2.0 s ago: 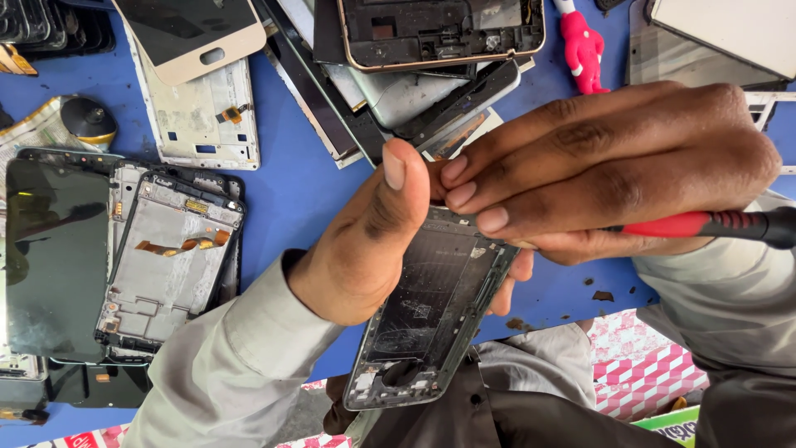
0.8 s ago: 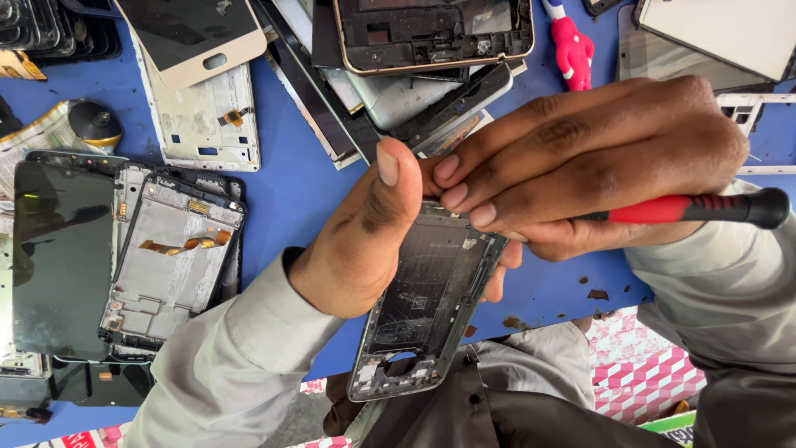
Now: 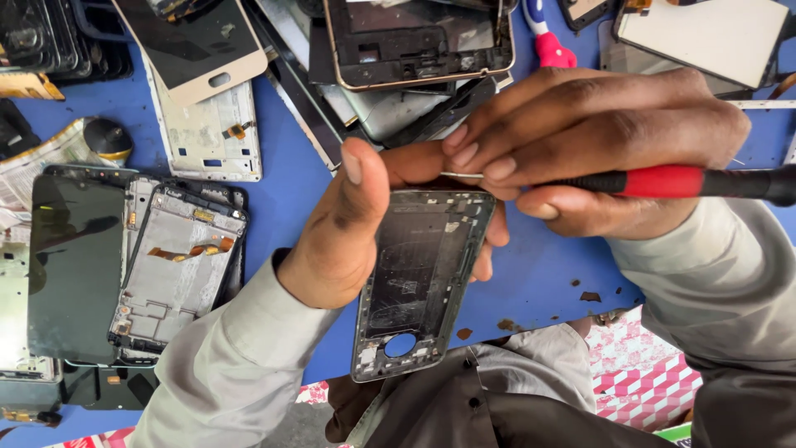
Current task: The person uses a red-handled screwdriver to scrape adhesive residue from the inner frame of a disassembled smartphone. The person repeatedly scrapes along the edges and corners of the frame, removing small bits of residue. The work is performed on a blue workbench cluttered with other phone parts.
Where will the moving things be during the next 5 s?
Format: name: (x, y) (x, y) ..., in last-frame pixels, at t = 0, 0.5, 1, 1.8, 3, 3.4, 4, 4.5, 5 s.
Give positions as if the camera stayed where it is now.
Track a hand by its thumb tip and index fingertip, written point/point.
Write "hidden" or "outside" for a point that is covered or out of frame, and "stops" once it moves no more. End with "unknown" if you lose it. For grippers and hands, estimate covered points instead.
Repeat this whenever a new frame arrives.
dark smartphone frame with round camera hole: (418, 280) (425, 284) (409, 229) (404, 203) (408, 224) (408, 225) (408, 222) (421, 217) (428, 215)
red and black screwdriver: (634, 183) (686, 174) (622, 182) (482, 285) (491, 283) (490, 280) (499, 273) (503, 266) (512, 256)
left hand: (329, 159)/(500, 187) (325, 160)/(493, 120) (246, 137)/(450, 107) (208, 201)/(460, 154) (242, 213)/(478, 160) (248, 219)/(471, 160) (260, 211)/(483, 132) (290, 194)/(483, 125) (281, 186)/(480, 118)
right hand: (529, 194)/(507, 166) (550, 150)/(539, 129) (546, 153)/(530, 110) (436, 260)/(431, 254) (441, 250)/(443, 249) (421, 249)/(419, 245) (438, 228)/(437, 233) (438, 239)/(450, 225) (454, 214)/(462, 204)

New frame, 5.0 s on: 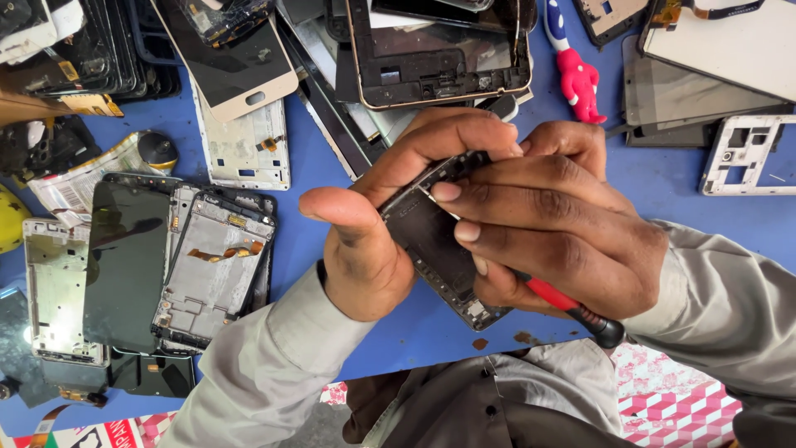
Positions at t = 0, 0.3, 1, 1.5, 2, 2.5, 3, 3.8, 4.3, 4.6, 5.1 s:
dark smartphone frame with round camera hole: (443, 239) (437, 239) (440, 239) (448, 240) (454, 237) (459, 237) (448, 239) (460, 232) (459, 223) (475, 220) (473, 223)
red and black screwdriver: (525, 279) (514, 293) (527, 282) (532, 278) (542, 262) (543, 263) (536, 255) (546, 248) (548, 278) (539, 279) (559, 267)
left hand: (312, 217)/(498, 145) (315, 220)/(501, 161) (312, 219)/(498, 152) (311, 215)/(493, 152) (309, 213)/(485, 145) (312, 214)/(482, 140) (295, 213)/(472, 124) (320, 230)/(470, 116) (344, 234)/(458, 93) (383, 214)/(484, 99) (354, 226)/(491, 111)
right hand: (472, 235)/(476, 229) (453, 254)/(458, 244) (461, 246)/(467, 234) (463, 239)/(473, 226) (490, 202)/(491, 196) (483, 214)/(488, 202) (480, 200)/(480, 199) (499, 177)/(494, 179) (455, 235)/(467, 225) (452, 257)/(466, 237) (488, 194)/(500, 196)

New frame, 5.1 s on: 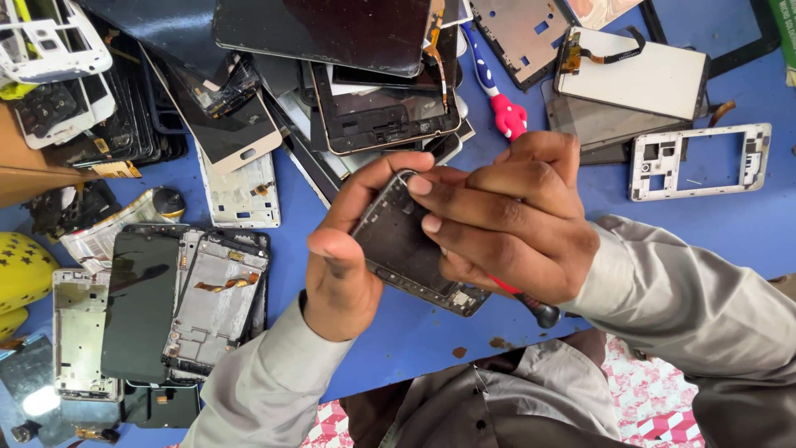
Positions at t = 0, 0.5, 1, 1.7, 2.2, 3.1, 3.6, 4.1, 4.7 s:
dark smartphone frame with round camera hole: (414, 243) (418, 245) (428, 240) (396, 257) (389, 264) (412, 299) (415, 295) (417, 292) (432, 297)
red and black screwdriver: (491, 274) (495, 281) (504, 257) (549, 217) (507, 180) (543, 180) (501, 191) (558, 125) (485, 213)
left hand: (315, 246)/(430, 160) (357, 217)/(428, 166) (361, 199)/(413, 154) (259, 208)/(409, 168) (233, 227)/(407, 176) (281, 241)/(440, 154) (300, 238)/(442, 163) (289, 227)/(439, 155) (339, 224)/(458, 161)
right hand: (434, 222)/(437, 222) (432, 233)/(438, 224) (449, 208)/(455, 198) (528, 243)/(486, 158) (462, 172)/(464, 157) (478, 230)/(487, 171) (452, 233)/(436, 206) (504, 121)/(502, 84) (409, 276)/(412, 236)

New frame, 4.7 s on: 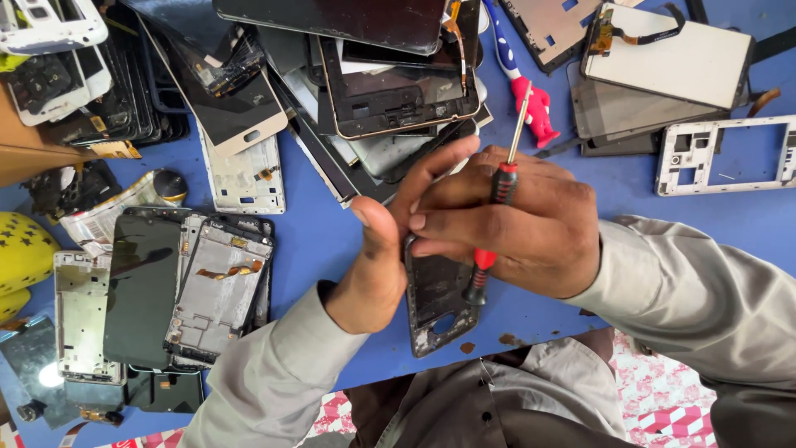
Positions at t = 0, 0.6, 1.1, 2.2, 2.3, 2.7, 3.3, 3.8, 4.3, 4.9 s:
dark smartphone frame with round camera hole: (440, 289) (457, 259) (442, 244) (434, 242) (430, 243) (426, 242) (436, 262) (441, 261) (447, 260) (448, 253)
red and black screwdriver: (500, 202) (523, 150) (626, 85) (595, 167) (538, 192) (532, 234) (526, 242) (527, 245) (526, 244) (524, 233)
left hand: (346, 208)/(471, 149) (399, 200)/(488, 218) (382, 177)/(481, 154) (365, 179)/(474, 160) (365, 175)/(472, 182) (332, 177)/(464, 177) (444, 225)/(478, 198) (441, 224)/(467, 186) (443, 219)/(467, 171) (440, 210)/(460, 174)
right hand: (417, 266)/(422, 224) (474, 191)/(483, 164) (554, 74)/(562, 77) (542, 147)/(542, 88) (490, 168)/(523, 115) (465, 211)/(487, 196) (470, 211)/(478, 214) (476, 220)/(485, 220) (471, 213)/(477, 220) (470, 196)/(479, 202)

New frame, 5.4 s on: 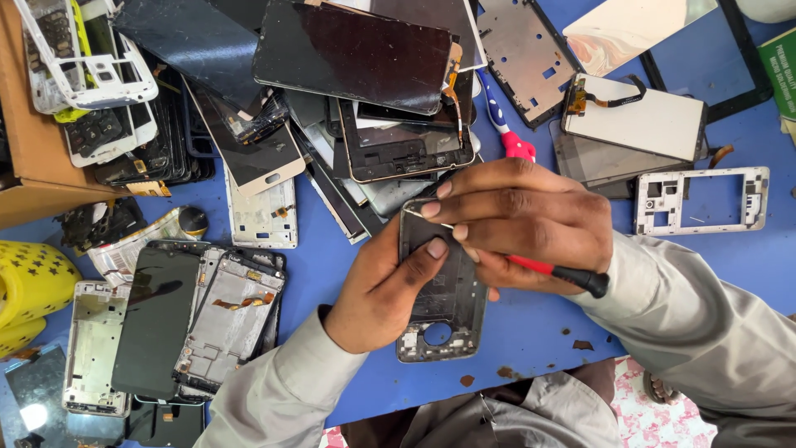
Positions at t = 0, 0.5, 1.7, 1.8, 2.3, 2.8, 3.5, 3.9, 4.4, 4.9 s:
left hand: (434, 245)/(455, 217) (435, 247)/(458, 216) (435, 245)/(453, 223) (434, 244)/(451, 224) (439, 244)/(452, 220) (437, 247)/(453, 224) (441, 254)/(455, 227) (438, 254)/(455, 239) stops

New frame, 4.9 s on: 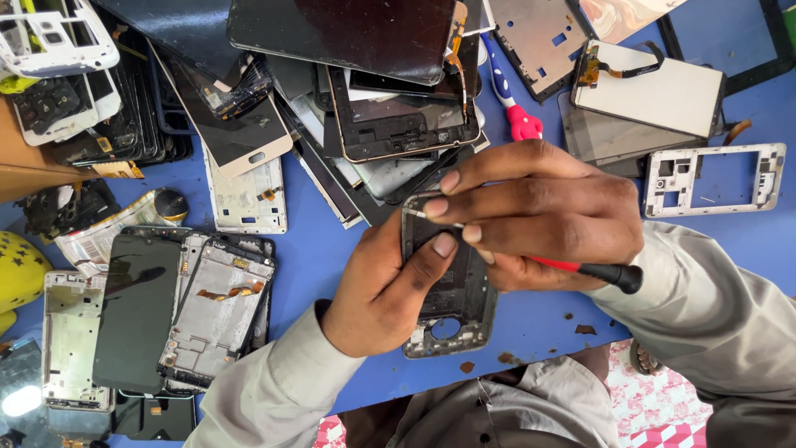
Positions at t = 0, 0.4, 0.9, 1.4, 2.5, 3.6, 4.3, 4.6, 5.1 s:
dark smartphone frame with round camera hole: (451, 279) (452, 270) (439, 252) (437, 234) (428, 218) (445, 218) (443, 227) (441, 224) (464, 228)
red and black screwdriver: (527, 255) (521, 270) (531, 275) (525, 268) (510, 275) (516, 300) (550, 282) (534, 293) (537, 325)
left hand: (445, 240)/(457, 217) (444, 234)/(454, 205) (429, 219)/(438, 176) (426, 222)/(437, 193) (422, 226)/(418, 186) (440, 247)/(435, 204) (437, 240)/(427, 199) (439, 235)/(434, 198) (456, 245)/(451, 205)
right hand: (473, 222)/(481, 227) (464, 229)/(486, 237) (465, 241)/(487, 231) (460, 228)/(476, 226) (464, 249)/(485, 243) (476, 269)/(488, 266) (486, 242)/(491, 255) (479, 261)/(490, 261) (474, 283)/(502, 296)

